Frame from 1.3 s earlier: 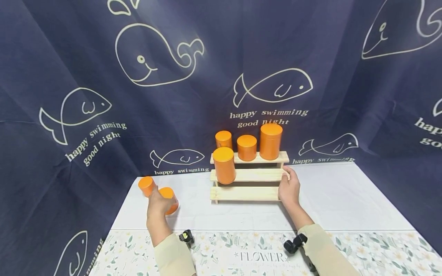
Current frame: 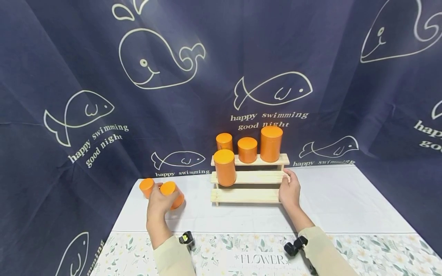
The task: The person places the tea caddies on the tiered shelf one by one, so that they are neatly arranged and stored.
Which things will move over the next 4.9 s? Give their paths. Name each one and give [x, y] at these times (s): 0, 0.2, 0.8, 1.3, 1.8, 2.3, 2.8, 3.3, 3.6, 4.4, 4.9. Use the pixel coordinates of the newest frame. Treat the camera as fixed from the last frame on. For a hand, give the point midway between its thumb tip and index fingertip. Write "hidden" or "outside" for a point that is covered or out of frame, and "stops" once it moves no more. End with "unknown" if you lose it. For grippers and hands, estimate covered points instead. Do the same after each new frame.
short wide orange tea caddy: [173, 195] [173, 192] [170, 183] [169, 176] [170, 174] [176, 178] [184, 179] [184, 178] [185, 176] [191, 176] [198, 177]
left hand: [172, 189] [173, 186] [170, 174] [164, 169] [162, 167] [169, 167] [183, 167] [184, 167] [186, 165] [197, 163] [208, 165]

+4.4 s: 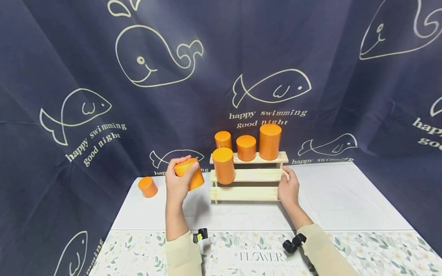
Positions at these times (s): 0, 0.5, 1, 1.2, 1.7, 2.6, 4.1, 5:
short wide orange tea caddy: [190, 174] [197, 175] [207, 176] [212, 176] [225, 178] [242, 181] [254, 176] [254, 175]
left hand: [196, 162] [207, 164] [220, 170] [226, 170] [238, 166] [256, 173] [269, 178] [267, 178]

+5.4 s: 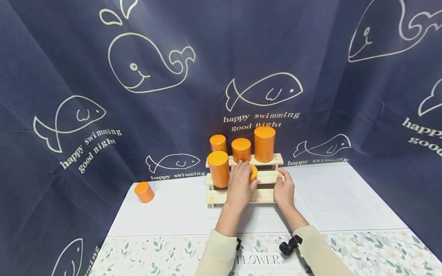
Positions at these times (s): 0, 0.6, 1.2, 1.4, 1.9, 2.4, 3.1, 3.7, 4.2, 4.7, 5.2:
left hand: [260, 178] [257, 176] [256, 173] [256, 173] [255, 171] [256, 171] [255, 171] [258, 168] [244, 160] [221, 157] [200, 157]

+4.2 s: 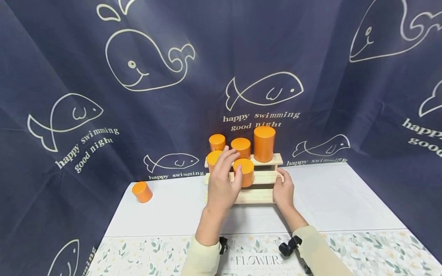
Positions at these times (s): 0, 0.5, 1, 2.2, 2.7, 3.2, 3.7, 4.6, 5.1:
left hand: [244, 161] [221, 158] [199, 157] [146, 169] [133, 175] [132, 185] [139, 187] [147, 193] [144, 191]

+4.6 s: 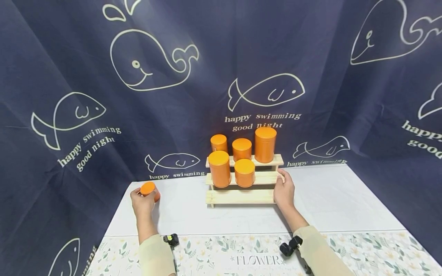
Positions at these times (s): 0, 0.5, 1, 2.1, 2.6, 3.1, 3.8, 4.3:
small narrow orange tea caddy: [151, 192] [149, 192] [148, 189] [159, 179] [162, 177] [166, 176] [173, 175] [178, 174]
left hand: [148, 192] [145, 190] [144, 186] [157, 171] [160, 169] [164, 168] [171, 168] [178, 167]

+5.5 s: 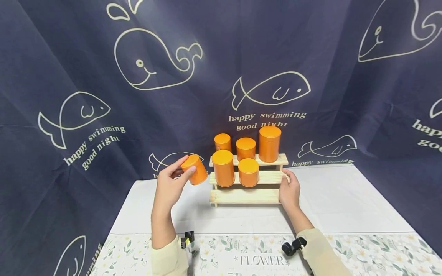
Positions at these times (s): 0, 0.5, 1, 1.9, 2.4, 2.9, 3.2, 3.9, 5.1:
small narrow orange tea caddy: [195, 169] [199, 169] [202, 169] [209, 169] [215, 172] [220, 173] [224, 174] [232, 176] [246, 181]
left hand: [195, 163] [201, 163] [204, 164] [213, 164] [220, 166] [226, 167] [230, 168] [238, 170] [252, 177]

